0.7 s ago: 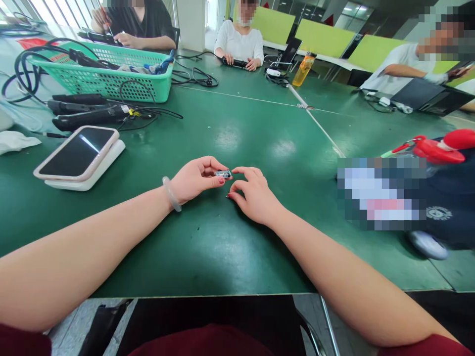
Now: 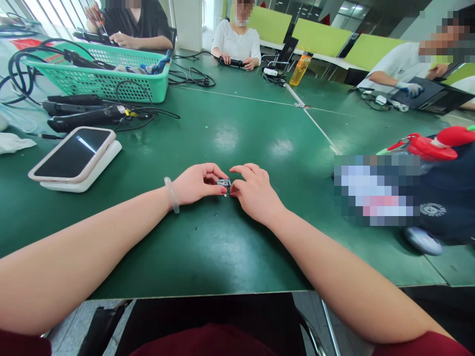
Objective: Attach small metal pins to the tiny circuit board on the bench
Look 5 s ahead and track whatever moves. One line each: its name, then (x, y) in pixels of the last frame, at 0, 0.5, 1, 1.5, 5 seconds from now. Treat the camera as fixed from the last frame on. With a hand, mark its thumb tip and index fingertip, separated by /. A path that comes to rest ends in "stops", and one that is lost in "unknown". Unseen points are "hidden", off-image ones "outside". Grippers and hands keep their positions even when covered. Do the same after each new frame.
small metal pin: (226, 195) (235, 180) hidden hidden hidden
right hand: (234, 191)/(234, 195) (245, 177)/(242, 183) (234, 182)/(231, 189) (232, 187)/(232, 182) (246, 178)/(242, 176)

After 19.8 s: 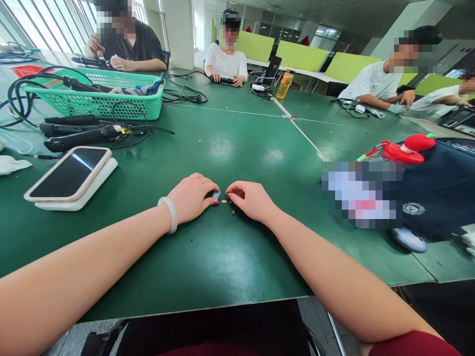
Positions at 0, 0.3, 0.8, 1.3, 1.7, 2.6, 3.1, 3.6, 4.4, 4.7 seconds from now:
left hand: (219, 199)/(219, 192) (223, 199)/(217, 189) (225, 199)/(217, 189) (226, 199)/(219, 190) (226, 199)/(219, 192) (223, 199)/(221, 199) (217, 190)/(222, 185) (219, 195)/(219, 188) (224, 205)/(218, 195) (225, 206)/(220, 196)
right hand: (229, 195)/(226, 196) (229, 189)/(228, 189) (224, 190)/(226, 191) (225, 190)/(227, 191) (225, 191)/(223, 192) (227, 194)/(224, 194) (229, 199)/(227, 200) (230, 199)/(228, 204) (236, 200)/(235, 205) (234, 196)/(233, 201)

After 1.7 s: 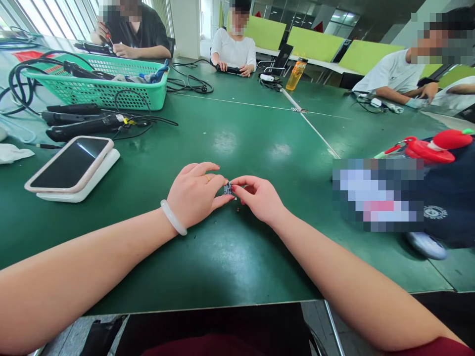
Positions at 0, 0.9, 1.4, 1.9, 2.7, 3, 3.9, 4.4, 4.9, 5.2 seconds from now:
tiny circuit board: (227, 188) (227, 189) (218, 182) (220, 186) (223, 191) (225, 193) (226, 193) (226, 193) (226, 196) (227, 198)
tiny copper contact: (237, 209) (237, 209) (237, 209) (237, 209) (237, 209) (237, 209) (237, 209) (238, 210) (232, 196) hidden
left hand: (231, 195)/(224, 187) (228, 195)/(226, 195) (222, 185)/(228, 180) (223, 190)/(223, 183) (229, 201)/(223, 190) (230, 203)/(224, 191) (231, 203)/(226, 190) (230, 201)/(224, 190) (231, 206)/(227, 193) (232, 209)/(228, 195)
right hand: (231, 187)/(229, 187) (232, 190)/(229, 190) (234, 195)/(232, 197) (235, 195)/(233, 200) (242, 196)/(240, 201) (240, 193)/(238, 198) (238, 197)/(237, 199) (240, 208)/(240, 210) (235, 194)/(234, 200) (234, 195)/(232, 200)

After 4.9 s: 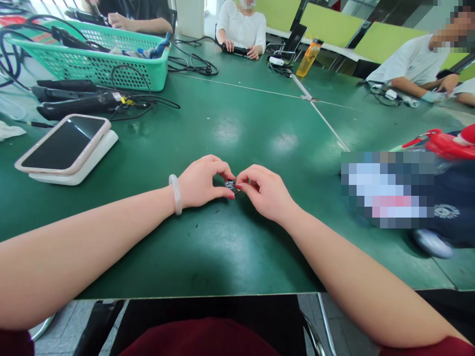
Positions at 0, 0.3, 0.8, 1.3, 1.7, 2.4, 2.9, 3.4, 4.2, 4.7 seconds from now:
tiny circuit board: (230, 185) (231, 187) (233, 186) (231, 187) (232, 190) (232, 188) (231, 189) (231, 181) (228, 171) (230, 177)
left hand: (234, 196)/(231, 182) (236, 198)/(232, 184) (236, 199)/(233, 183) (236, 199)/(232, 184) (237, 201)/(232, 186) (238, 200)/(231, 185) (237, 202)/(231, 187) (236, 191)/(232, 178) (234, 178)/(228, 169) (236, 186)/(226, 177)
right hand: (240, 183)/(238, 189) (239, 184)/(237, 189) (235, 181)/(244, 180) (234, 186)/(242, 183) (231, 188)/(242, 187) (232, 184)/(243, 187) (232, 184)/(243, 187) (235, 182)/(240, 187) (232, 189)/(232, 193) (239, 180)/(241, 184)

